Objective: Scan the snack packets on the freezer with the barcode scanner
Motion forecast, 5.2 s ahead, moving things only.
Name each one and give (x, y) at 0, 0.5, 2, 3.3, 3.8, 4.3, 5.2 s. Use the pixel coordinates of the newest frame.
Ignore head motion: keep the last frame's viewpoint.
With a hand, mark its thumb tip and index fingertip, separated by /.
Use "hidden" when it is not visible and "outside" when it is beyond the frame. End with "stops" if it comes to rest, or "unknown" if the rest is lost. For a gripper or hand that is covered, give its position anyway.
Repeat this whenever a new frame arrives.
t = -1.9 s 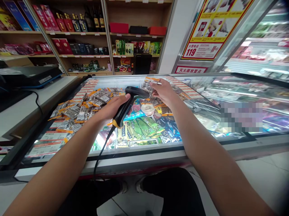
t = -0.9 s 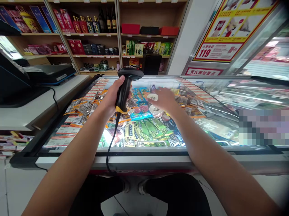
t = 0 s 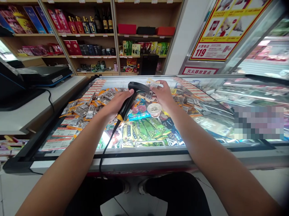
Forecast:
black and yellow barcode scanner: (131, 99) (132, 101) (129, 96) (125, 94) (131, 99) (124, 93) (119, 90)
left hand: (133, 89)/(134, 103) (136, 91)/(135, 104) (132, 87)/(132, 101) (128, 82)/(129, 96) (135, 90)/(132, 103) (126, 79)/(128, 93) (118, 73)/(126, 85)
right hand: (150, 87)/(155, 83) (153, 87)/(157, 83) (150, 88)/(149, 90) (147, 88)/(149, 92) (150, 88)/(151, 92) (139, 107)/(144, 101) (132, 106)/(134, 103)

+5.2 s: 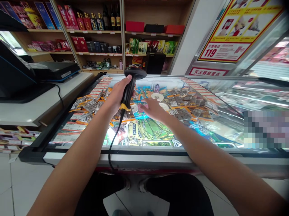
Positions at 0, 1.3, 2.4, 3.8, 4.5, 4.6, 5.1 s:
black and yellow barcode scanner: (130, 88) (136, 93) (125, 85) (141, 100) (130, 88) (129, 88) (131, 91)
orange-edged snack packet: hidden hidden hidden hidden (138, 98) (138, 99) (148, 89)
left hand: (131, 70)/(137, 84) (135, 76)/(142, 92) (121, 68)/(131, 82) (146, 89)/(143, 105) (130, 72)/(135, 85) (130, 72)/(135, 85) (130, 75)/(135, 88)
right hand: (139, 104)/(141, 102) (156, 93)/(160, 89) (137, 100)/(139, 97) (164, 79)/(163, 75) (135, 102)/(140, 93) (134, 104)/(140, 94) (148, 90)/(149, 84)

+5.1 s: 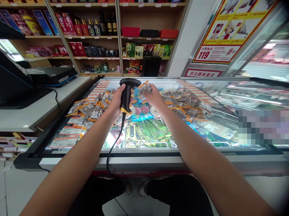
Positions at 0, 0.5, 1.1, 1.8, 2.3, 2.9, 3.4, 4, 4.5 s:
black and yellow barcode scanner: (127, 94) (121, 90) (123, 91) (132, 96) (133, 97) (115, 86) (116, 86) (131, 97) (135, 101)
orange-edged snack packet: (144, 91) (162, 90) hidden hidden hidden hidden hidden hidden hidden
orange-edged snack packet: hidden hidden hidden (144, 94) (145, 93) (162, 96) hidden hidden hidden
left hand: (125, 78)/(131, 91) (118, 74)/(126, 87) (120, 74)/(129, 86) (133, 83)/(134, 94) (134, 84)/(135, 96) (111, 70)/(121, 82) (111, 70)/(122, 81) (134, 86)/(134, 100) (138, 93)/(138, 105)
right hand: (144, 92)/(145, 87) (162, 92)/(167, 83) unknown

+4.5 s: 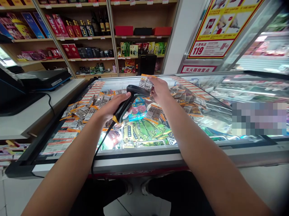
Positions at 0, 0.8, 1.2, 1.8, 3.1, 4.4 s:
black and yellow barcode scanner: (129, 101) (105, 84) (105, 84) (108, 86) (130, 101) (121, 94)
orange-edged snack packet: hidden hidden hidden (127, 99) (152, 85) hidden
left hand: (131, 93)/(132, 105) (97, 69)/(113, 81) (101, 69)/(117, 81) (103, 70)/(118, 82) (132, 91)/(135, 104) (117, 78)/(126, 92)
right hand: (148, 76)/(149, 80) (135, 122)/(140, 121) (137, 112)/(142, 112) (128, 95)/(132, 98) (152, 77)/(152, 81) (140, 89)/(141, 89)

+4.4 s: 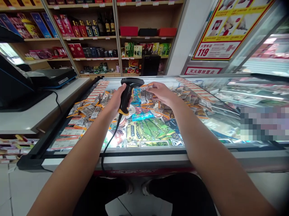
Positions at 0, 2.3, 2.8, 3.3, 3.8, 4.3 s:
black and yellow barcode scanner: (127, 94) (128, 95) (132, 98) (133, 97) (109, 83) (117, 87)
left hand: (125, 78)/(132, 92) (129, 82)/(131, 95) (134, 87)/(135, 99) (136, 87)/(136, 100) (103, 69)/(114, 79) (114, 73)/(121, 85)

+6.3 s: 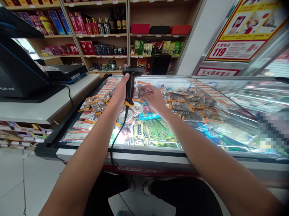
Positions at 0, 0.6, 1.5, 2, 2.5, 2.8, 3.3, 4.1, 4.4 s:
black and yellow barcode scanner: (130, 84) (137, 89) (102, 79) (94, 96) (106, 100) (105, 98) (135, 101) (137, 104) (136, 103)
orange-edged snack packet: (143, 91) (153, 85) hidden hidden hidden hidden hidden hidden hidden
orange-edged snack packet: hidden hidden hidden hidden (123, 105) (131, 105) (164, 90) stops
left hand: (129, 68)/(137, 81) (138, 75)/(141, 89) (96, 66)/(106, 79) (91, 87)/(97, 94) (107, 90)/(111, 97) (107, 89)/(108, 96) (139, 94)/(134, 107) (139, 102)/(136, 111) (138, 100)/(136, 108)
right hand: (142, 93)/(141, 89) (155, 88)/(154, 84) (118, 116)/(120, 109) unknown

